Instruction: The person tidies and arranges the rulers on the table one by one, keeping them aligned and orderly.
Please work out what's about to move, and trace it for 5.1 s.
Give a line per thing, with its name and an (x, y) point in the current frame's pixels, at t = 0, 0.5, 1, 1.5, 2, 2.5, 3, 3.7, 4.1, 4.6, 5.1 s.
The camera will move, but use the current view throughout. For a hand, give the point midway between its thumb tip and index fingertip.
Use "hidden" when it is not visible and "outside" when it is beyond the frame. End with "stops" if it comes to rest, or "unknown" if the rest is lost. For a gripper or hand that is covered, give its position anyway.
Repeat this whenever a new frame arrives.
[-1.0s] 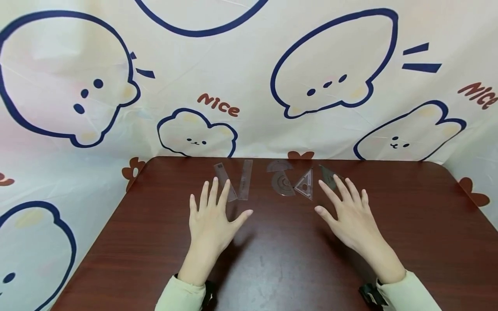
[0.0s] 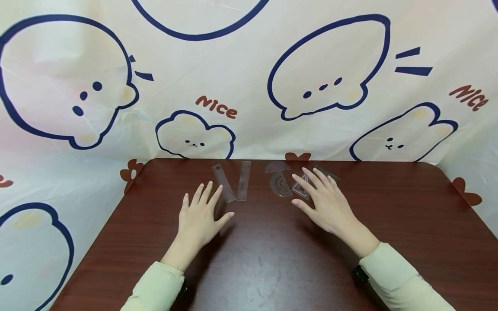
right hand: (288, 188) (275, 188) (263, 188) (256, 187) (249, 184) (242, 182) (235, 179) (222, 176) (219, 173) stops

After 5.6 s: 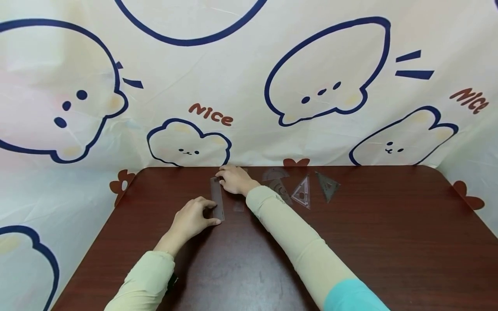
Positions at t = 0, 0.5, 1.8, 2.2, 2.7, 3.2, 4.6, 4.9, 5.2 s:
clear straight ruler with dark logo: (217, 199) (219, 199) (225, 196) (226, 198) (220, 206) (213, 211) (190, 232) (186, 236) (181, 241)
left hand: (213, 213) (212, 212) (217, 216) (217, 216) (211, 220) (205, 229) (181, 254) (176, 259) (172, 263)
right hand: (212, 178) (214, 178) (220, 173) (222, 174) (216, 181) (212, 185) (197, 204) (192, 208) (185, 212)

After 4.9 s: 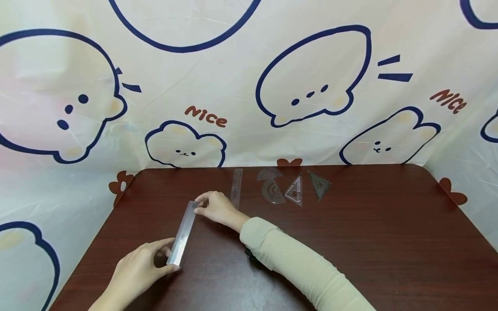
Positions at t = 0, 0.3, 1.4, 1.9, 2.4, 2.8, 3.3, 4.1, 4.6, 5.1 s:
clear straight ruler with dark logo: (182, 232) (177, 237) (161, 248) (158, 249) (158, 250) (158, 251) (159, 250) (154, 249) stops
left hand: (173, 254) (169, 258) (151, 271) (147, 274) (147, 274) (148, 274) (148, 271) (159, 259) (166, 252) (172, 245)
right hand: (189, 206) (182, 210) (168, 225) (164, 225) (164, 226) (163, 225) (163, 223) (167, 214) (178, 204) (195, 195)

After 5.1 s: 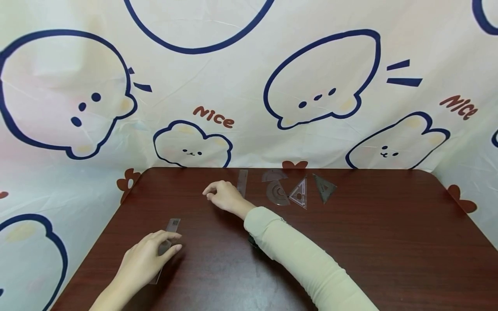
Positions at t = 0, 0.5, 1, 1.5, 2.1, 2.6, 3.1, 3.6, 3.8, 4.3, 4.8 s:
left hand: (177, 243) (184, 235) (191, 230) (197, 230) (210, 223) (223, 214) (232, 208) (233, 205) stops
right hand: (200, 194) (212, 189) (224, 185) (231, 183) (239, 177) (239, 177) (241, 172) stops

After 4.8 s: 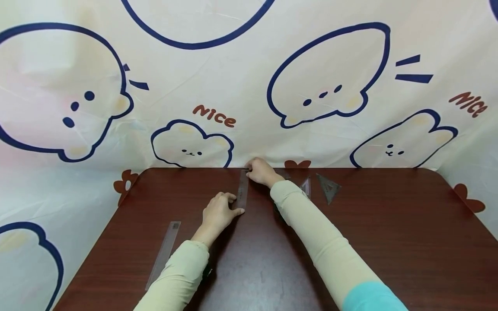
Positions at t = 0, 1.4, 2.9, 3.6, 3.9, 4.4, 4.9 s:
clear straight ruler with printed scale: (243, 190) (242, 188) (234, 204) (224, 223) (220, 230) (212, 244) (201, 251)
left hand: (235, 204) (234, 205) (227, 220) (217, 239) (212, 247) (204, 261) (194, 270)
right hand: (240, 171) (237, 169) (230, 181) (221, 196) (218, 202) (212, 213) (201, 219)

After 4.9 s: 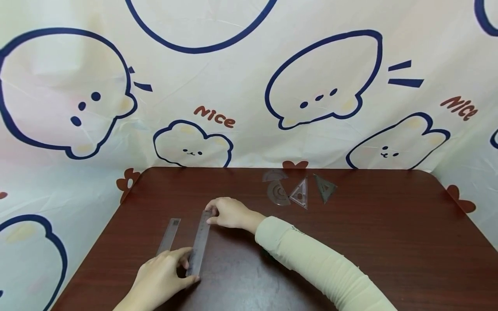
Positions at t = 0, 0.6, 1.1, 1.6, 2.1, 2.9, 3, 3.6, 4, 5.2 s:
clear straight ruler with printed scale: (200, 244) (189, 251) (183, 254) (182, 254) (182, 254) (183, 253) (183, 253) (184, 252) (187, 246) (187, 246)
left hand: (193, 264) (182, 272) (175, 277) (173, 277) (174, 275) (174, 275) (174, 275) (176, 271) (179, 264) (196, 254)
right hand: (201, 216) (191, 223) (187, 227) (185, 227) (185, 228) (185, 228) (185, 228) (186, 226) (188, 223) (216, 211)

